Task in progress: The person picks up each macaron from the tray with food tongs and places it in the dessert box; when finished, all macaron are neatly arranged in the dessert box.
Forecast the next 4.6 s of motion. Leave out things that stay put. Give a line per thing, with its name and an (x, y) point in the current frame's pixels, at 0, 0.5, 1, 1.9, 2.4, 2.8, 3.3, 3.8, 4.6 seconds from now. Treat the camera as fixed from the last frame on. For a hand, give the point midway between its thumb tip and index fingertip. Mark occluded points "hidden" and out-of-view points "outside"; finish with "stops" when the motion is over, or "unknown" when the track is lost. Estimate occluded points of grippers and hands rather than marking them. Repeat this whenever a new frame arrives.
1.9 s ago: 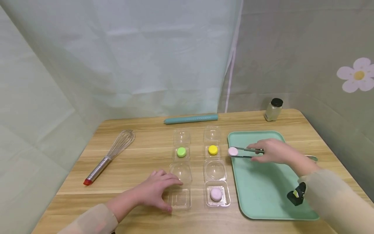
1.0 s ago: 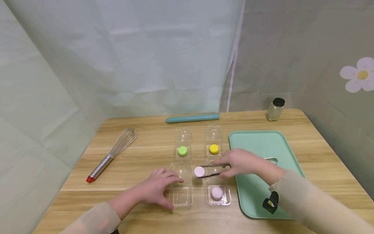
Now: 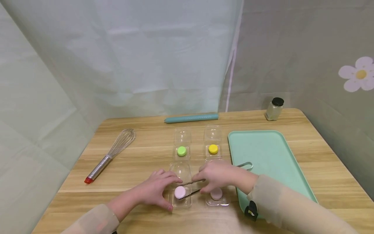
metal food tongs: (213, 181) (214, 181) (214, 182) (223, 180) (234, 175) (250, 165) (273, 154) (291, 157) (310, 166)
left hand: (172, 197) (171, 197) (171, 197) (171, 196) (171, 197) (171, 197) (171, 196) (173, 192) (175, 186)
right hand: (190, 188) (190, 190) (190, 190) (200, 184) (209, 177) (225, 164) (252, 150) (271, 145) (292, 149)

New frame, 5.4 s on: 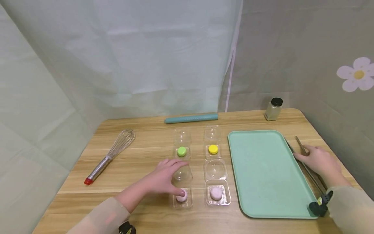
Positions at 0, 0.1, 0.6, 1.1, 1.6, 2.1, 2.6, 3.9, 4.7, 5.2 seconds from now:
left hand: (180, 178) (181, 176) (185, 170) (189, 168) (195, 164) (199, 165) (200, 167) (201, 162) (201, 159) (200, 159)
right hand: (294, 150) (294, 149) (296, 150) (284, 144) (252, 147) (226, 160) (219, 166) (216, 162) (217, 158) (218, 156)

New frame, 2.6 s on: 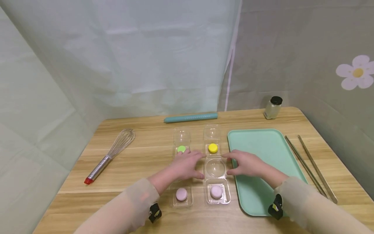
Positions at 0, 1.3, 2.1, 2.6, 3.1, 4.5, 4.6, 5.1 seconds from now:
left hand: (199, 166) (200, 161) (200, 158) (199, 158) (200, 159) (202, 163) (203, 163) (204, 166)
right hand: (219, 165) (216, 161) (217, 157) (217, 155) (217, 152) (216, 154) stops

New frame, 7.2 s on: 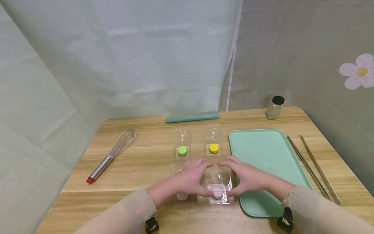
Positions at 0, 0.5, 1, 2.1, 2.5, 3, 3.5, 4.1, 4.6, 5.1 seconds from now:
left hand: (207, 180) (207, 186) (205, 189) (205, 192) (207, 189) (208, 189) (208, 190) (207, 189) (202, 180) (185, 175)
right hand: (216, 180) (216, 186) (214, 189) (214, 192) (215, 189) (214, 189) (214, 190) (216, 189) (215, 180) (201, 173)

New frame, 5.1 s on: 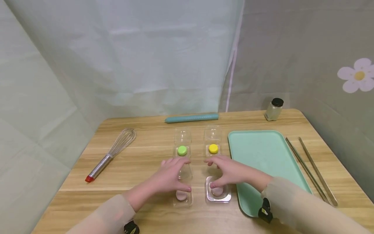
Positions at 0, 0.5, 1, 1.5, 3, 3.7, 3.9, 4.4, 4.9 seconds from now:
left hand: (184, 175) (166, 170) (167, 170) (167, 170) (168, 164) (172, 166) stops
right hand: (201, 173) (187, 167) (184, 167) (183, 167) (184, 159) (186, 155) (184, 156) (182, 158) (182, 162)

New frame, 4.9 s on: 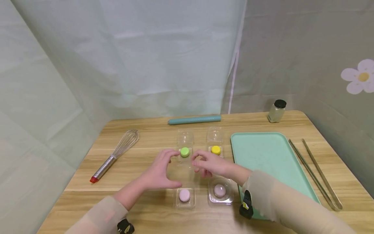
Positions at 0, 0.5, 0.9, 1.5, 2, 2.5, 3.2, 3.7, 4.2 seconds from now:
clear plastic clamshell dessert box: (185, 181) (185, 182) (185, 184) (185, 190) stops
left hand: (174, 169) (174, 171) (174, 175) (173, 186) (171, 195) (171, 196) (172, 194) (173, 194) (172, 191)
right hand: (185, 163) (184, 170) (183, 176) (181, 186) (180, 193) (181, 194) stops

